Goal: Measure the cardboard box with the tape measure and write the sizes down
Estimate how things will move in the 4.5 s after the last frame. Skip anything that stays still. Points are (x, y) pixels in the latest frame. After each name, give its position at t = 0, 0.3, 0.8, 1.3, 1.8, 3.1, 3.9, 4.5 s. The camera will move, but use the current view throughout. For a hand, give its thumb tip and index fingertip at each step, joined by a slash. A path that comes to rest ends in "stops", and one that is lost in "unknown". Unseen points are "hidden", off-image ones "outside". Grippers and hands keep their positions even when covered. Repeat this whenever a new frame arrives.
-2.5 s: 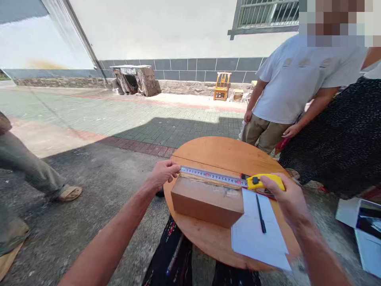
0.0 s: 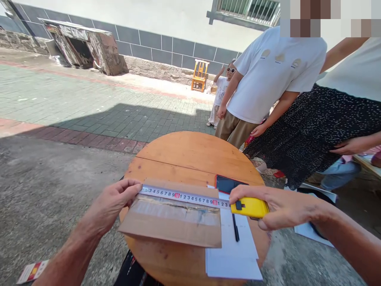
yellow tape measure: (250, 208) (250, 205) (254, 209) (251, 209) (251, 217) hidden outside outside
brown cardboard box: (173, 218) (173, 218) (173, 218) (173, 218) (173, 218) (172, 239) (168, 214) (168, 215)
left hand: (144, 184)/(141, 191) (143, 184)/(141, 189) (143, 184)/(141, 190) (142, 184)/(142, 190) (138, 184)/(139, 190) (142, 275)/(120, 219) (146, 245)/(129, 209) (147, 248)/(128, 213)
right hand: (260, 227)/(232, 205) (248, 215)/(237, 210) (236, 205)/(233, 210) (233, 199)/(233, 206) (232, 205)/(235, 207) unknown

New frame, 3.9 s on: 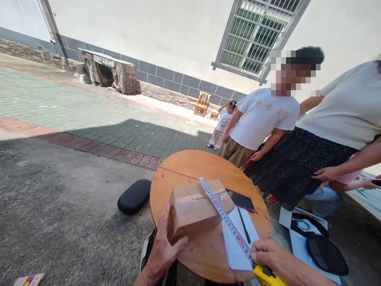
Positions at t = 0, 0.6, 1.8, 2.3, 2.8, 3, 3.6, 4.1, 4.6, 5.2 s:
yellow tape measure: (268, 276) (265, 281) hidden hidden (235, 265) (228, 259) (228, 271) outside outside (211, 198)
brown cardboard box: (199, 207) (200, 208) (194, 207) (195, 199) (196, 193) (199, 199) stops
left hand: (183, 230)/(168, 203) (183, 234)/(168, 206) (173, 192)/(172, 187) (170, 216)/(163, 204) (179, 208)/(169, 192) (183, 215)/(173, 200) (184, 215)/(176, 201) (164, 217)/(159, 200) (193, 265)/(185, 256) (171, 240)/(168, 225)
right hand: (253, 260)/(258, 263) (254, 270)/(263, 276) unknown

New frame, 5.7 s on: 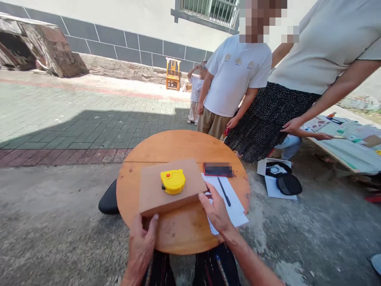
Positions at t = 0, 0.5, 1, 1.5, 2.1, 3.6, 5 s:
brown cardboard box: (171, 189) (158, 174) stops
black pen: (224, 191) (224, 191) (250, 195) (226, 168) (227, 169) (232, 178) (229, 177)
left hand: (155, 213)/(149, 207) (149, 215)/(134, 202) (228, 228)/(228, 214) (219, 230)/(226, 215) (212, 230)/(222, 215) (223, 201)/(225, 195) (222, 200)/(222, 193)
right hand: (204, 192)/(203, 181) (227, 190)/(225, 189) (248, 193)/(240, 190) (228, 178)/(226, 175) (227, 175)/(224, 173) (221, 176)/(219, 180) (219, 176)/(217, 178)

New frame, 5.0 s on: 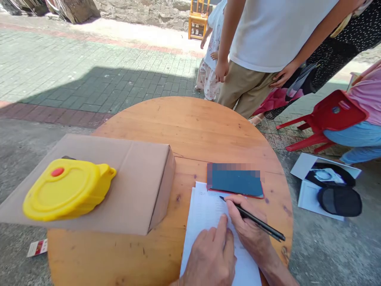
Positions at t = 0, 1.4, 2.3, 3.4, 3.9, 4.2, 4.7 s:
left hand: (225, 248)/(229, 231) (217, 238)/(224, 222) stops

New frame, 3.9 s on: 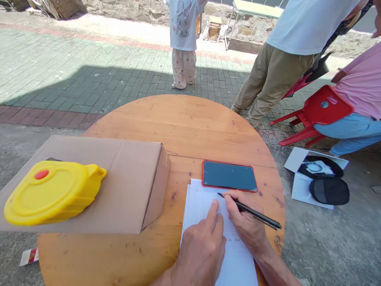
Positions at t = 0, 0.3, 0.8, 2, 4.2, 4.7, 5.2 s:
black pen: (249, 211) (253, 212) (252, 211) (255, 210) (234, 251) stops
left hand: (213, 234)/(221, 216) (214, 233)/(221, 216) (214, 234)/(222, 217) (213, 235)/(222, 217) outside outside outside
right hand: (228, 195)/(223, 198) (231, 195)/(226, 197) (231, 194)/(225, 197) (233, 194)/(228, 196) outside unknown

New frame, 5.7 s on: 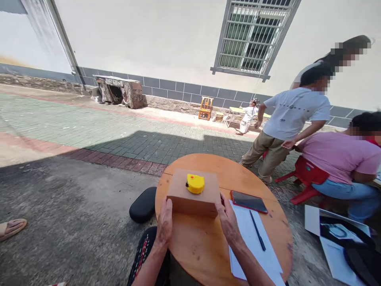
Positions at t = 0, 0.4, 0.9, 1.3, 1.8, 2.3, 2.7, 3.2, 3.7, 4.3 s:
yellow tape measure: (195, 184) (196, 196) (253, 225) (246, 220) outside outside (280, 243) (252, 196) (251, 196) (248, 198)
brown cardboard box: (194, 193) (191, 206) (204, 229) (202, 215) stops
left hand: (168, 201)/(170, 195) (172, 197)/(170, 191) (173, 247)/(165, 224) (177, 233)/(169, 216) outside/(214, 277) outside (173, 221)/(168, 230) (178, 186)/(173, 191) (182, 188)/(176, 195) (183, 186)/(178, 193)
right hand: (218, 201)/(217, 193) (197, 211)/(201, 186) (264, 222)/(254, 213) (257, 217)/(249, 210) outside/(252, 273) outside (278, 250)/(278, 233) (250, 195)/(251, 191) (250, 194)/(250, 190) (248, 200)/(245, 192)

